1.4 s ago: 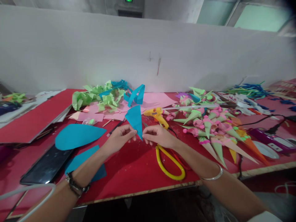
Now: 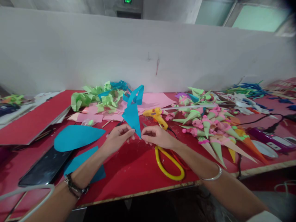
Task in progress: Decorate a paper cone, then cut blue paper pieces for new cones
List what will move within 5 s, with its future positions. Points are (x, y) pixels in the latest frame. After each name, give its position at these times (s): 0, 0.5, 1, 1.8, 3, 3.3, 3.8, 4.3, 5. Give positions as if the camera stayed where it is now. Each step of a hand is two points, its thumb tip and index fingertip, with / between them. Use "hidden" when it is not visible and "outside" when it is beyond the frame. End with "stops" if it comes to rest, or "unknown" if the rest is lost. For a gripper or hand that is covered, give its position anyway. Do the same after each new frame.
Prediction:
blue paper cone: (132, 118) (132, 117) (132, 118) (132, 117) (134, 119) (135, 119) (132, 122) (130, 121) (126, 121)
left hand: (136, 130)/(133, 137) (136, 129)/(133, 136) (136, 129)/(133, 136) (136, 130)/(132, 136) (137, 131)/(133, 137) (137, 132)/(133, 139) (138, 131)/(134, 139) (135, 129)/(131, 139) (133, 128)/(130, 142)

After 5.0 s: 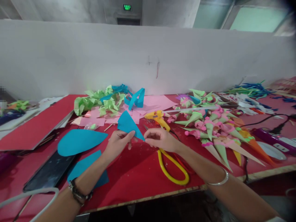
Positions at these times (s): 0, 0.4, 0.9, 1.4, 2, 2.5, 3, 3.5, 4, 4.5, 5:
left hand: (136, 131)/(133, 146) (136, 131)/(134, 145) (138, 133)/(135, 145) (137, 132)/(133, 144) (137, 133)/(134, 145) (140, 136)/(136, 147) (136, 131)/(131, 145) stops
right hand: (144, 141)/(146, 141) (145, 142)/(145, 142) (144, 143)/(144, 143) (144, 143)/(145, 143) (147, 135)/(148, 143) (142, 139)/(147, 145) (146, 139)/(138, 138) (146, 139)/(138, 141) (146, 139)/(140, 143) (147, 137)/(142, 143) (145, 137)/(143, 135)

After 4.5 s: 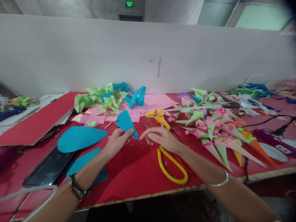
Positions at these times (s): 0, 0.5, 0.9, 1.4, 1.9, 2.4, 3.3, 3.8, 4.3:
right hand: (147, 135)/(141, 141) (145, 136)/(143, 133) (144, 137)/(147, 136) (145, 136)/(146, 135) (145, 140)/(142, 131) (146, 138)/(148, 134) (145, 134)/(150, 134) (146, 132)/(146, 133) (146, 132)/(153, 131)

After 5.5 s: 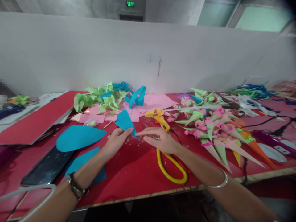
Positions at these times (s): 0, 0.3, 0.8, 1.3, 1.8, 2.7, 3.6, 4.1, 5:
right hand: (144, 139)/(135, 136) (144, 139)/(135, 139) (144, 140)/(137, 143) (147, 137)/(143, 132) (148, 134)/(150, 131) (148, 134)/(151, 132) (151, 132)/(149, 125) (154, 124)/(150, 130) (147, 133)/(151, 132)

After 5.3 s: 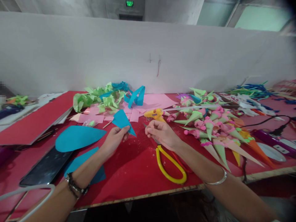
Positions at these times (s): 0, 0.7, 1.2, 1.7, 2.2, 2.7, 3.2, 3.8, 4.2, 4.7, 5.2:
blue paper cone: (122, 121) (123, 122) (124, 128) (125, 131) (123, 132) (123, 133) (122, 132) (119, 126) (131, 125) (128, 121) (123, 117)
left hand: (130, 126)/(125, 138) (131, 127)/(126, 139) (136, 134)/(130, 142) (138, 135)/(132, 143) (137, 135)/(128, 144) (136, 136)/(129, 144) (134, 135)/(123, 144) (131, 133)/(132, 133) (134, 135)/(133, 133) (128, 126)/(125, 130) (123, 122)/(120, 129)
right hand: (147, 130)/(153, 131) (147, 129)/(148, 129) (140, 137)/(139, 138) (140, 138)/(142, 145) (142, 138)/(143, 144) (143, 136)/(143, 142) (145, 137)/(145, 145) (144, 136)/(138, 138) (146, 135)/(140, 137) (149, 139)/(151, 144) (173, 159)/(173, 153)

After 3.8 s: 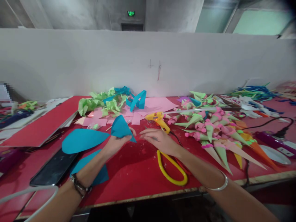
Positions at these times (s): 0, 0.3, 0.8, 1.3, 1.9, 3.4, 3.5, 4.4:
blue paper cone: (122, 128) (133, 128) (130, 123) (125, 120) (110, 115) hidden (101, 113) (108, 114)
scissors with yellow and red handles: (166, 157) (166, 157) (166, 157) (166, 152) (146, 134) (144, 133) (144, 133) (146, 134)
left hand: (133, 135)/(134, 135) (135, 137)/(134, 135) (130, 128)/(127, 132) (125, 125)/(122, 132) (109, 118)/(110, 126) unknown
right hand: (145, 138)/(139, 141) (148, 137)/(141, 139) (150, 141)/(152, 146) (174, 161)/(174, 155) (145, 140)/(150, 137) (143, 142)/(149, 138) (144, 142)/(149, 138) (144, 141)/(151, 140)

